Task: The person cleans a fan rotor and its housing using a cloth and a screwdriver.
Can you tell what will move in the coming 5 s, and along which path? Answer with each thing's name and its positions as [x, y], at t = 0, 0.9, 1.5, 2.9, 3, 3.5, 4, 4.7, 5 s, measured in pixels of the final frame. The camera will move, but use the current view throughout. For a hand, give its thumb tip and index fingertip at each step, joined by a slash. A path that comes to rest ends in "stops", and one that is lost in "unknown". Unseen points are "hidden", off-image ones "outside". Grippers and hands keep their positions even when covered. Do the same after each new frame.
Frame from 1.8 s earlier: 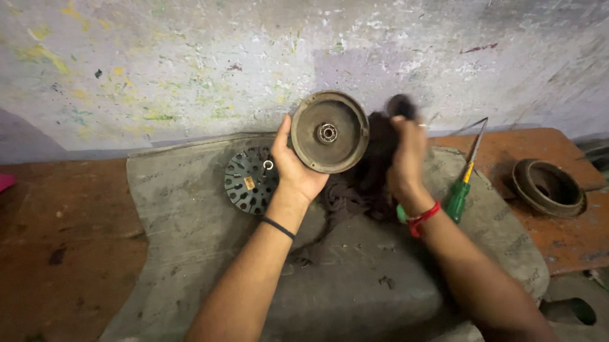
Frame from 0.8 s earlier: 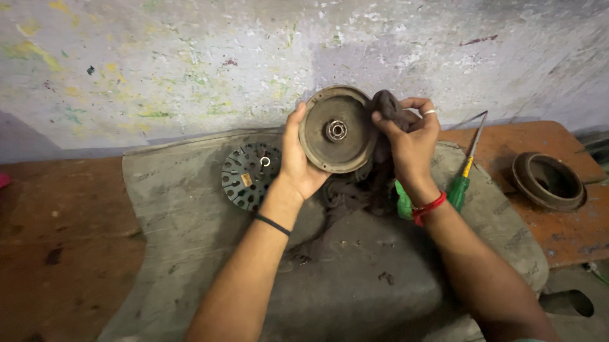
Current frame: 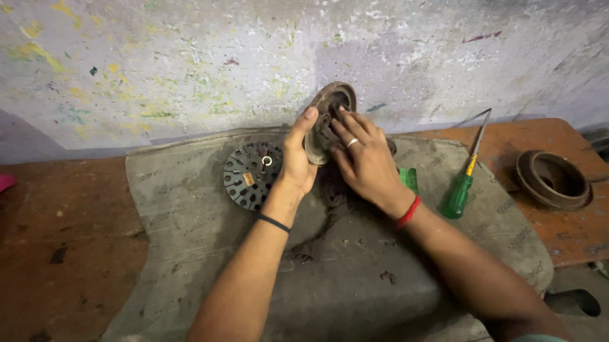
round metal fan housing cover with bearing: [329, 122] [335, 129] [336, 124] [330, 125] [330, 124] [336, 128] [338, 129] [351, 129] [352, 133]
left hand: [311, 111]/[331, 100] [323, 122]/[346, 105] [311, 121]/[331, 112] [315, 121]/[326, 100] [313, 119]/[325, 103] [311, 115]/[335, 109] [314, 117]/[335, 114] [339, 127]/[353, 112] [344, 131]/[351, 113]
right hand: [339, 150]/[337, 118] [355, 131]/[361, 116] [333, 167]/[320, 153] [340, 166]/[331, 149] [344, 165]/[332, 160] [340, 144]/[342, 120] [342, 159]/[330, 149] [337, 138]/[349, 123] [351, 128]/[360, 120]

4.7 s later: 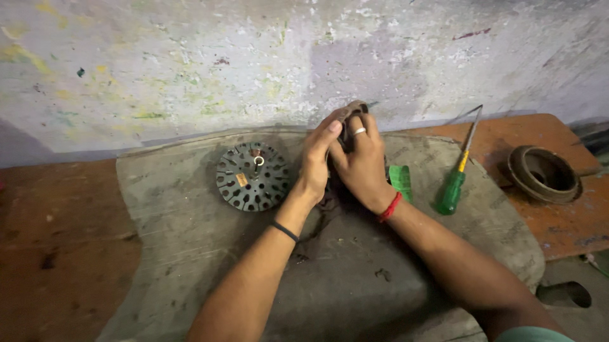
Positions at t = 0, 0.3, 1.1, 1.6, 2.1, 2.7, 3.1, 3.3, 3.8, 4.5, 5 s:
round metal fan housing cover with bearing: [346, 127] [347, 131] [331, 133] [337, 136] [321, 126] [331, 130] [329, 129] [329, 129] [302, 111] [296, 113] [323, 124]
dark brown cleaning rag: [336, 181] [339, 181] [349, 161] [339, 186] [342, 178] [336, 177] [344, 181] [345, 171] [357, 207] [355, 220] [343, 190]
left hand: [334, 125]/[349, 110] [339, 129]/[346, 111] [299, 113]/[329, 108] [312, 118]/[333, 117] [286, 110]/[311, 103] [306, 114]/[326, 109] [301, 114]/[321, 112] [301, 111]/[323, 108] [256, 104]/[293, 87] [250, 106]/[287, 87] [284, 107]/[313, 101]
right hand: [333, 136]/[344, 120] [347, 126]/[355, 118] [364, 122]/[378, 114] [338, 147]/[327, 133] [344, 142]/[342, 124] [344, 145]/[340, 122] [335, 154]/[330, 151] [350, 132]/[348, 121] [368, 183]/[346, 188] [356, 183]/[356, 179] [349, 127]/[347, 115]

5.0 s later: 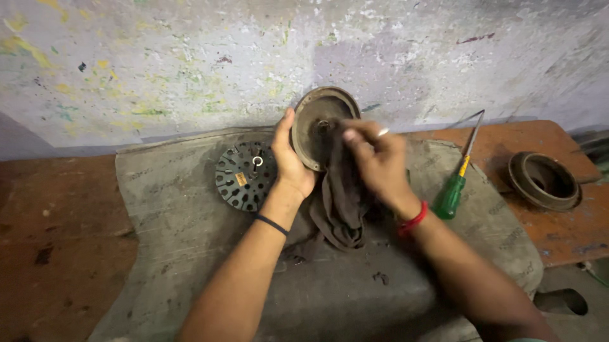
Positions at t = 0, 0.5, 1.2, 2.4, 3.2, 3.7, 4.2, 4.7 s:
round metal fan housing cover with bearing: [324, 128] [327, 130] [329, 135] [329, 136] [329, 137] [334, 141] [323, 136] [295, 120]
dark brown cleaning rag: [343, 195] [335, 205] [337, 202] [338, 211] [340, 204] [341, 198] [337, 216] [352, 206]
left hand: [286, 111]/[315, 105] [304, 119]/[323, 110] [296, 121]/[318, 116] [292, 117]/[315, 114] [298, 118]/[322, 115] [307, 117]/[338, 118] [284, 115]/[312, 112] [254, 111]/[282, 100]
right hand: [350, 132]/[348, 121] [322, 156]/[327, 126] [329, 136]/[340, 136] [328, 154]/[324, 150] [332, 147]/[329, 139] [353, 125]/[357, 119] [324, 165]/[321, 160] [352, 163]/[352, 151]

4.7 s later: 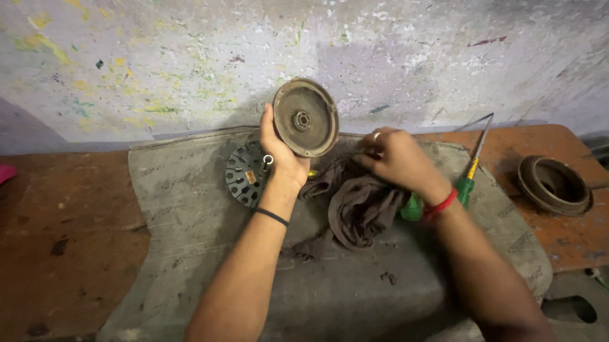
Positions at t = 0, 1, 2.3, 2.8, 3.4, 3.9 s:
round metal fan housing cover with bearing: [305, 118] [338, 139] [343, 140] [342, 138] [334, 138] [336, 135]
left hand: [266, 109]/[293, 98] [308, 116]/[342, 112] [315, 114]/[344, 113] [317, 113]/[345, 118] [309, 114]/[328, 111] [308, 113]/[335, 111]
right hand: [361, 162]/[361, 149] [340, 160]/[349, 119] [337, 156]/[339, 122] [338, 151]/[332, 123] [345, 158]/[353, 161] [347, 144]/[348, 118]

